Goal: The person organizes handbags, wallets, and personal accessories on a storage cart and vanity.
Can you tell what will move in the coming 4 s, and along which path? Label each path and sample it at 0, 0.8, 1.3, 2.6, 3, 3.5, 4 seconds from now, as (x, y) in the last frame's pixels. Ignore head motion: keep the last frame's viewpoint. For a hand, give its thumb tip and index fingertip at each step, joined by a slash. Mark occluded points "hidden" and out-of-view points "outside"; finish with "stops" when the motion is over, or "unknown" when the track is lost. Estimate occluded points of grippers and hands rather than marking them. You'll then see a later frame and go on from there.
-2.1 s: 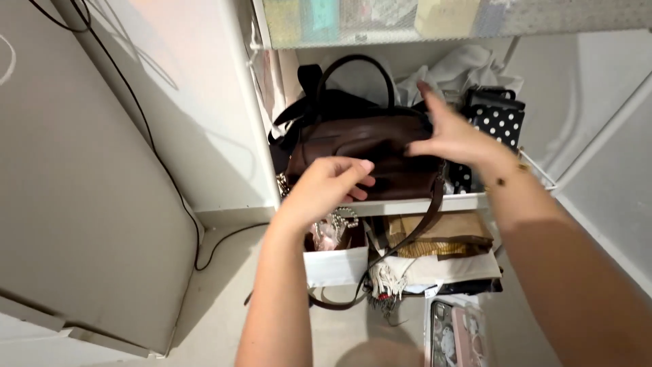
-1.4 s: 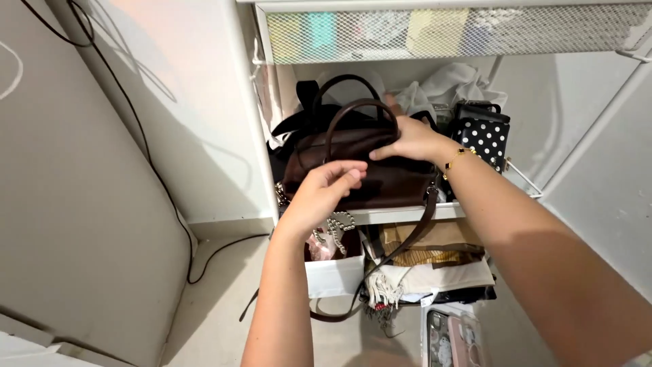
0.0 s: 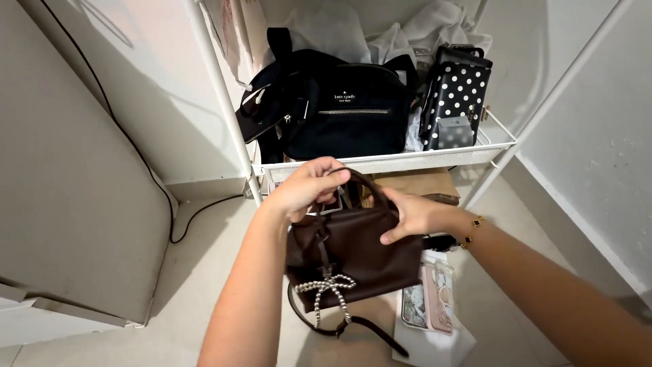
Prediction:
brown leather handbag with pearl bow: (354, 253) (346, 294) (315, 276) stops
black Kate Spade crossbody bag: (351, 112) (351, 112) (345, 115) (397, 273) (371, 324) (361, 319) (351, 280)
white cloth dust bag: (336, 36) (336, 36) (336, 36) (336, 36) (336, 36) (336, 36) (325, 65)
left hand: (348, 174)/(346, 177) (334, 257)/(338, 252) (378, 195)/(380, 199) (344, 252)/(349, 219) (330, 310)/(322, 291) (357, 265)/(352, 275) (322, 119)/(328, 109)
right hand: (388, 249)/(373, 209) (385, 288)/(367, 260) (373, 103)/(377, 86) (420, 223)/(415, 220) (400, 289)/(404, 275) (377, 282)/(378, 277) (358, 83)/(379, 49)

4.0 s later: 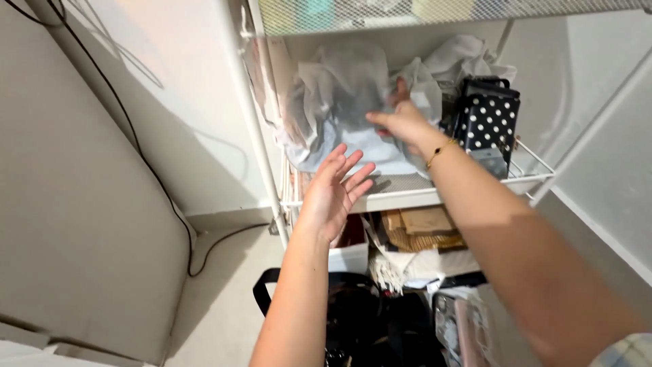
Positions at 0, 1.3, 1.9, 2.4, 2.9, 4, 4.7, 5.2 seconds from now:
white cloth dust bag: (351, 114) (356, 132) (361, 127) (451, 240) (387, 288) (381, 347) stops
black leather Marc Jacobs handbag: hidden (341, 124) (389, 133) (468, 258) (473, 312) (513, 222) (446, 182) (414, 183)
left hand: (341, 156)/(345, 144) (333, 161)/(325, 173) (317, 124)/(305, 121) (356, 219)/(370, 224) (324, 242)/(326, 242) (362, 228)/(353, 222) (426, 168)/(402, 144) (344, 146)/(328, 136)
right hand: (373, 116)/(393, 83) (358, 132)/(349, 86) (397, 112)/(406, 94) (476, 266)/(464, 245) (457, 277)/(457, 225) (580, 176)/(637, 111) (522, 140)/(522, 124) (468, 200)/(458, 155)

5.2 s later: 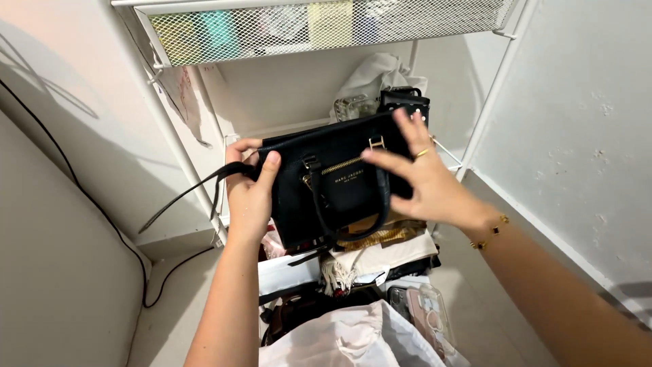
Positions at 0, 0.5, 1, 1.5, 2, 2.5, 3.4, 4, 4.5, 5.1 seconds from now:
black Kate Spade crossbody bag: (341, 303) (341, 303) (341, 303) (341, 303) (341, 303) (341, 303) (341, 303) (341, 303) (341, 303) (317, 309)
white cloth dust bag: (346, 342) (346, 342) (346, 342) (346, 342) (346, 342) (346, 342) (346, 342) (346, 342) (346, 342) outside
black leather Marc Jacobs handbag: (341, 181) (345, 199) (350, 181) (358, 187) (361, 211) (192, 334) outside outside outside outside
left hand: (275, 154)/(261, 147) (258, 159)/(273, 172) (286, 171)/(288, 150) (297, 164)/(295, 154) (274, 160)/(282, 165) (18, 346)/outside outside outside outside (312, 295)/(314, 286)
right hand: (389, 191)/(373, 152) (385, 148)/(390, 142) (365, 113)/(388, 128) (386, 119)/(390, 117) (392, 21)/(389, 46) (98, 246)/(116, 227) outside outside outside (345, 328)/(331, 306)

